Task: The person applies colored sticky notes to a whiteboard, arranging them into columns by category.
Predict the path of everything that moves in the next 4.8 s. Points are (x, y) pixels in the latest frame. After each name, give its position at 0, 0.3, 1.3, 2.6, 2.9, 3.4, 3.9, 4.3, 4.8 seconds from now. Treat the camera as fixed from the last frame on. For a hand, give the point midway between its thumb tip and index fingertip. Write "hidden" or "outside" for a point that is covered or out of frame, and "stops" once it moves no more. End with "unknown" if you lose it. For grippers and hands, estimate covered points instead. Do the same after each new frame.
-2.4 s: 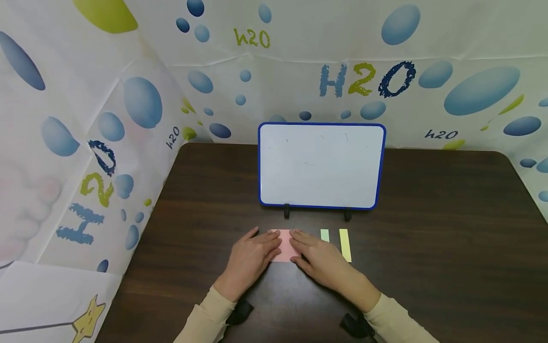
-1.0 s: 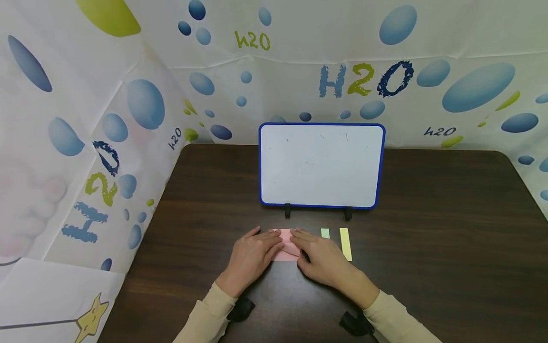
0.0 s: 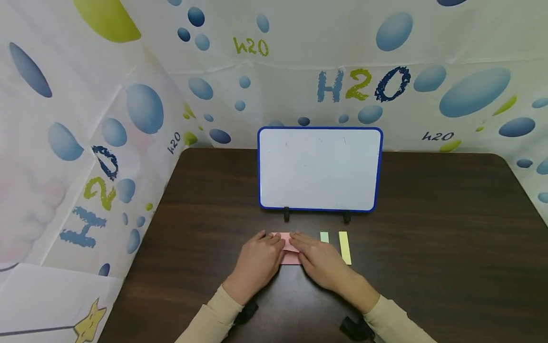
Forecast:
pink square sticky note: (287, 242) (287, 243) (286, 243) (288, 239) (288, 238) (284, 234) (282, 231) (282, 227) (276, 221)
left hand: (278, 247) (277, 248) (276, 247) (275, 239) (275, 236) (271, 231) (271, 229) (269, 227) (265, 222)
right hand: (287, 245) (288, 247) (285, 262) stops

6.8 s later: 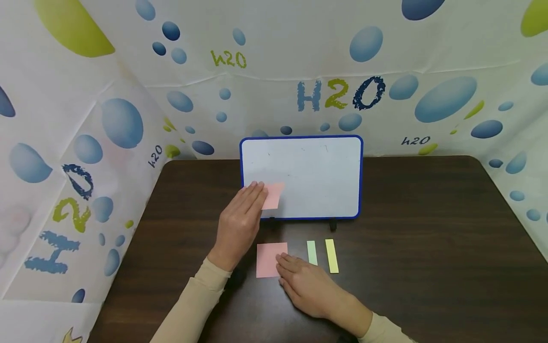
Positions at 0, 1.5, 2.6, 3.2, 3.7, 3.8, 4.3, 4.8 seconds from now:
pink square sticky note: (269, 196) (258, 166) (258, 153) (262, 154) stops
left hand: (258, 197) (249, 166) (250, 154) (254, 157) stops

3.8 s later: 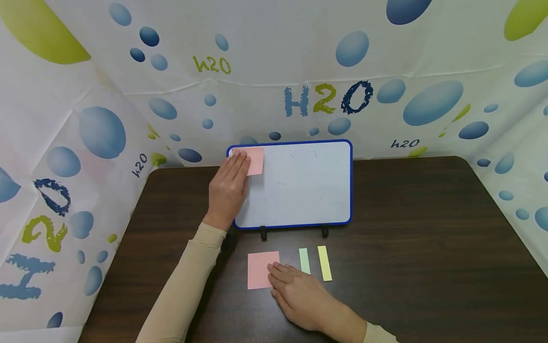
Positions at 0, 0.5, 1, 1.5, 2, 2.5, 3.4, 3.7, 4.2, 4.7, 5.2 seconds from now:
left hand: (243, 165) (244, 165) (244, 165) (244, 165) (244, 165) (244, 166) (247, 172) (248, 174) (249, 180) stops
right hand: (262, 284) (263, 282) (264, 266) (301, 217) (324, 198) stops

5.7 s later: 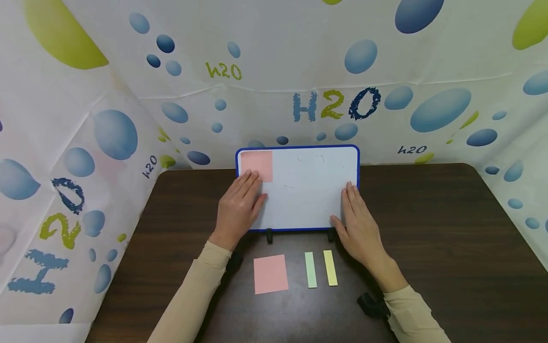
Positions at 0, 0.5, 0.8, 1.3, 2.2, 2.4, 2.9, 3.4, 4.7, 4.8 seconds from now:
left hand: (258, 187) (260, 205) (266, 225) (269, 253) (266, 278) (265, 277) (264, 273) stops
right hand: (331, 204) (316, 211) (304, 221) (282, 246) (270, 274) (270, 275) (270, 274) (272, 272) (278, 277) (278, 284)

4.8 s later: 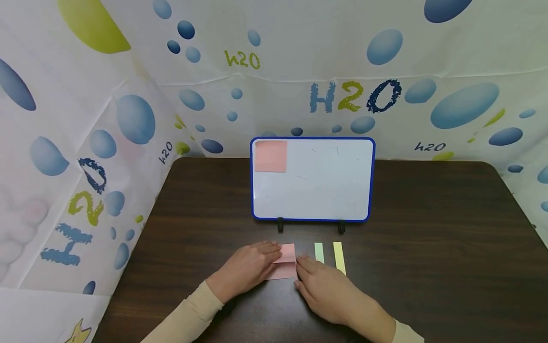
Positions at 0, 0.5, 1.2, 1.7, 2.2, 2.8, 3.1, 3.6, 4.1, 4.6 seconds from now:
pink square sticky note: (283, 253) (283, 255) (283, 255) (284, 252) (283, 250) (281, 241) (279, 239) (275, 229) (273, 221) (276, 212)
left hand: (274, 259) (273, 260) (273, 258) (271, 252) (270, 248) (269, 240) (267, 237) (264, 232) (262, 222) (265, 212)
right hand: (288, 272) (280, 281) stops

